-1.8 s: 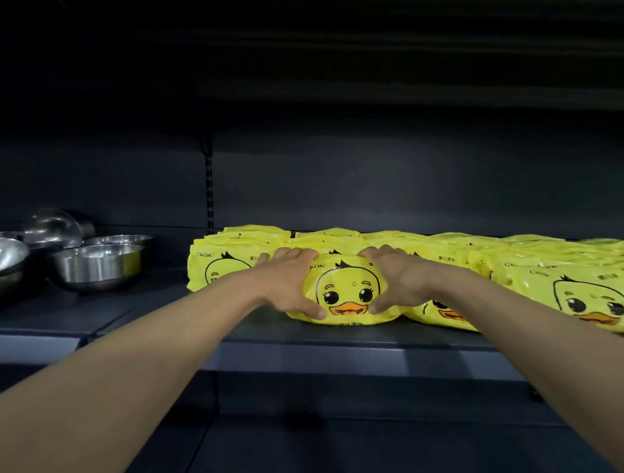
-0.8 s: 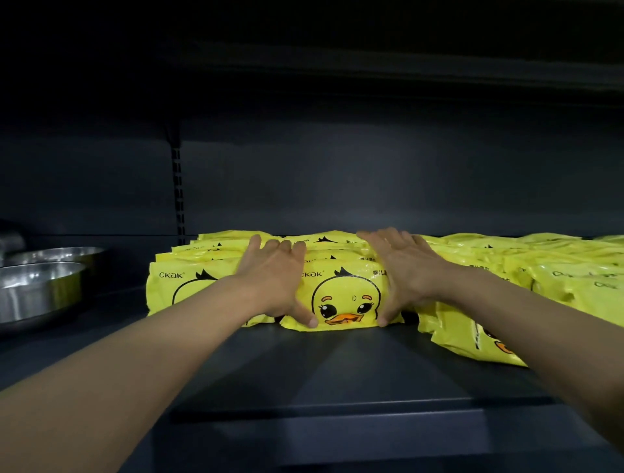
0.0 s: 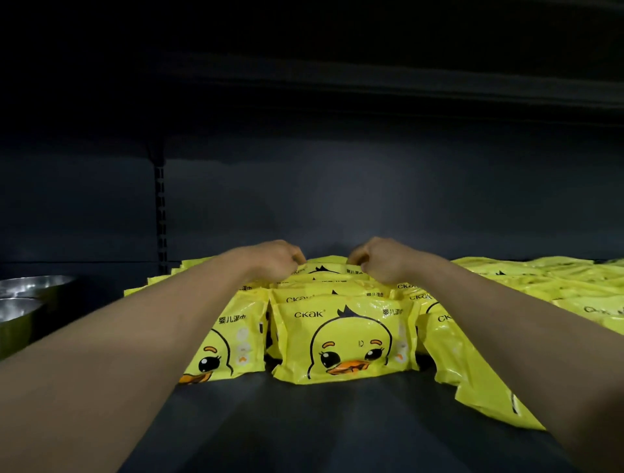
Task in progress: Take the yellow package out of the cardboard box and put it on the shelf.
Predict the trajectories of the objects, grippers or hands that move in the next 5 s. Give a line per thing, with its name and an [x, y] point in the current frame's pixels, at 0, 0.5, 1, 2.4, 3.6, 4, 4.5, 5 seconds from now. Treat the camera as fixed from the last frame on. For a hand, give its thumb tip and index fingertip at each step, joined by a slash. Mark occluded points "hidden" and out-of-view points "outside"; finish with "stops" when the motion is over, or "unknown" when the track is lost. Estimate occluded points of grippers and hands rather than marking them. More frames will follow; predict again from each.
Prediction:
yellow duck wipes packs: [346, 337] [348, 340] [351, 335] [343, 336] [341, 335] [318, 326] stops
yellow duck wipes packs: [487, 380] [487, 380] [487, 380] [487, 380] [487, 380] [549, 380] [498, 356] [486, 347]
left hand: [295, 262]/[307, 262] [329, 263]/[316, 250] [339, 363]/[333, 262] [299, 320]/[292, 273] [332, 365]/[327, 263] [523, 399]/[483, 285] [523, 403]/[473, 301] [491, 386]/[457, 297]
right hand: [369, 261]/[345, 258] [362, 251]/[342, 256] [352, 270]/[339, 273] [401, 343]/[388, 280] [425, 328]/[429, 265] [614, 392]/[558, 305] [578, 405]/[540, 322] [551, 392]/[528, 312]

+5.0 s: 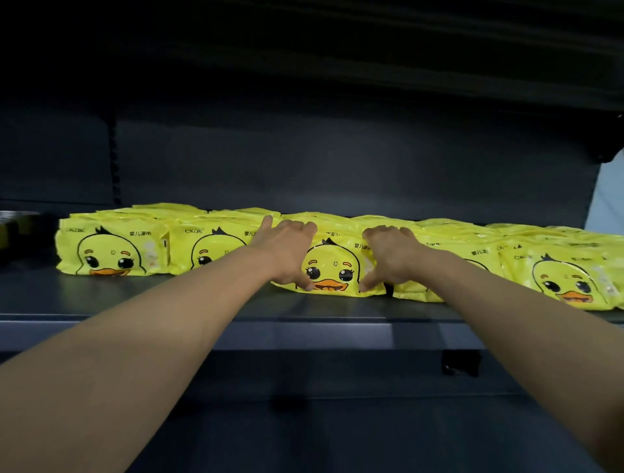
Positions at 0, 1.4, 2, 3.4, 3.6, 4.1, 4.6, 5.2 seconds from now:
yellow duck wipes packs: [331, 266] [322, 255] [322, 255] [324, 255] [325, 254] [327, 251] [323, 251] [322, 240]
left hand: [315, 284]/[312, 230] [316, 272]/[313, 211] [316, 270]/[306, 217] [312, 269]/[318, 210] [312, 269]/[314, 216] [311, 270]/[309, 206] [307, 269]/[299, 208] [447, 291]/[430, 226]
right hand: [354, 289]/[363, 243] [344, 247]/[336, 211] [346, 225]/[332, 221] [339, 220]/[337, 223] [347, 226]/[343, 228] [340, 231]/[337, 207] [348, 268]/[339, 209] [491, 294]/[464, 228]

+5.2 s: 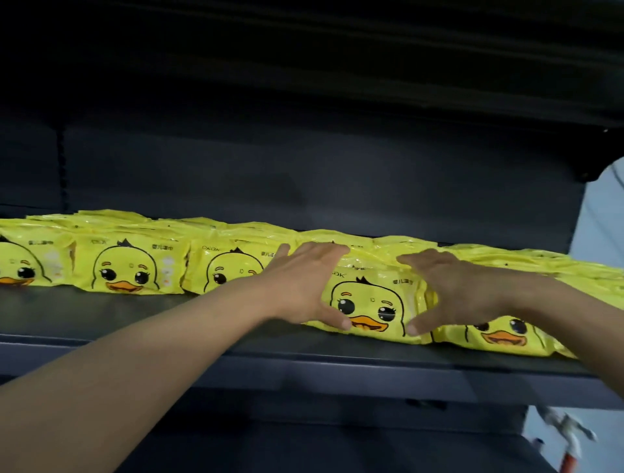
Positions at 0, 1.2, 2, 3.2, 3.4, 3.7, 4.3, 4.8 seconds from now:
yellow duck wipes packs: [369, 304] [344, 286] [342, 287] [343, 285] [340, 285] [336, 281] [353, 280] [325, 270]
left hand: [351, 323]/[349, 248] [322, 307]/[327, 236] [351, 266]/[333, 228] [336, 287]/[328, 225] [321, 303]/[326, 234] [314, 301]/[313, 233] [364, 300]/[348, 236] [461, 329]/[435, 255]
right hand: [399, 330]/[390, 252] [373, 305]/[376, 244] [378, 230]/[360, 233] [365, 233]/[359, 219] [371, 309]/[354, 235] [366, 304]/[353, 235] [445, 263]/[428, 230] [553, 345]/[528, 259]

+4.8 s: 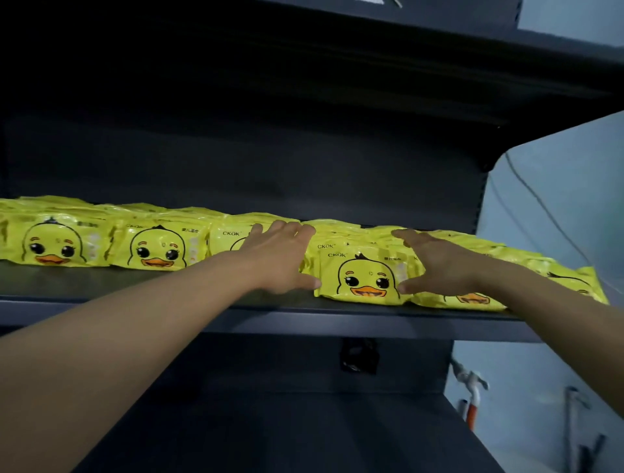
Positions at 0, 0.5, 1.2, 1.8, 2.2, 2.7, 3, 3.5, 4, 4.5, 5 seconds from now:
yellow duck wipes packs: [236, 242] [236, 242] [236, 242] [236, 242] [236, 242] [260, 255] [255, 255] [258, 252] [241, 253] stops
yellow duck wipes packs: [363, 276] [344, 274] [337, 265] [334, 259] [338, 261] [337, 255] [339, 259] [333, 255] [340, 258] [356, 248] [356, 248]
left hand: [323, 281]/[315, 225] [337, 292]/[329, 236] [331, 280]/[330, 217] [309, 276]/[316, 209] [315, 274]/[321, 217] [265, 270]/[269, 203] [235, 268]/[241, 216] [250, 270]/[255, 207] [317, 271]/[322, 217] [371, 263]/[364, 213] [455, 300]/[433, 244]
right hand: [393, 291]/[389, 228] [370, 295]/[368, 241] [362, 286]/[360, 230] [353, 273]/[350, 218] [369, 282]/[350, 226] [332, 270]/[324, 215] [293, 263]/[284, 223] [308, 252]/[308, 205] [356, 274]/[357, 226] [441, 252]/[435, 209] [487, 301]/[464, 250]

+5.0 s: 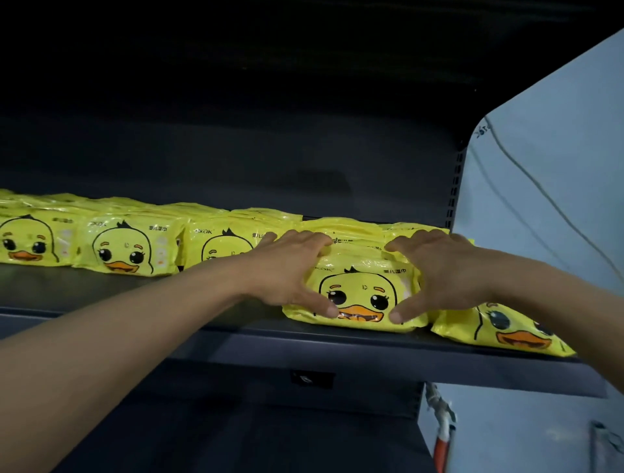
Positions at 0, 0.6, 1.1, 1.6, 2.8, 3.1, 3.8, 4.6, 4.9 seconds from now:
yellow duck wipes packs: [356, 293] [339, 289] [340, 270] [338, 271] [339, 273] [336, 272] [338, 267] [325, 254] [325, 254]
left hand: [338, 316]/[337, 239] [329, 316]/[335, 223] [333, 285]/[324, 220] [300, 288]/[324, 217] [325, 282]/[326, 220] [318, 292]/[339, 217] [302, 284]/[316, 216] [461, 293]/[444, 227] [493, 332]/[475, 255]
right hand: [385, 319]/[380, 247] [375, 321]/[363, 231] [358, 292]/[365, 234] [367, 291]/[365, 242] [363, 222]/[355, 219] [364, 301]/[341, 227] [367, 293]/[362, 224] [515, 275]/[493, 233] [548, 350]/[498, 274]

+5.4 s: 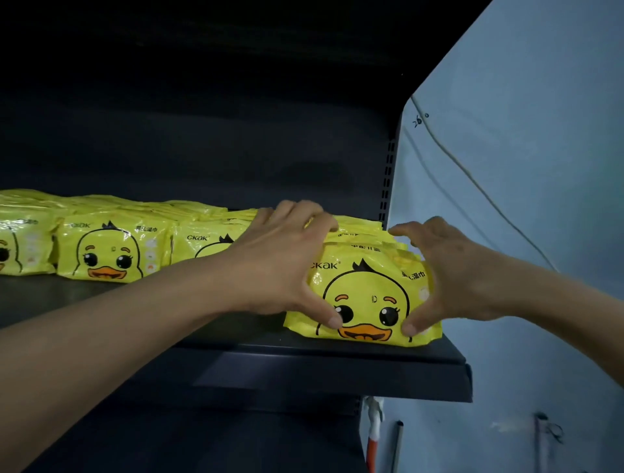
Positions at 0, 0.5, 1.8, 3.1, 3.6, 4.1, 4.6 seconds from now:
yellow duck wipes packs: [210, 244] [210, 244] [210, 244] [210, 244] [210, 244] [210, 244] [232, 265]
yellow duck wipes packs: [364, 297] [356, 277] [358, 280] [357, 284] [352, 274] stops
left hand: [343, 326]/[343, 223] [340, 300]/[343, 217] [347, 297]/[351, 221] [347, 294]/[343, 222] [323, 301]/[334, 213] [316, 297]/[330, 213] [197, 293]/[213, 209]
right hand: [396, 335]/[383, 231] [375, 308]/[380, 234] [384, 227]/[370, 225] [378, 224]/[375, 228] [367, 255]/[359, 218] [377, 306]/[359, 220] [255, 284]/[260, 210]

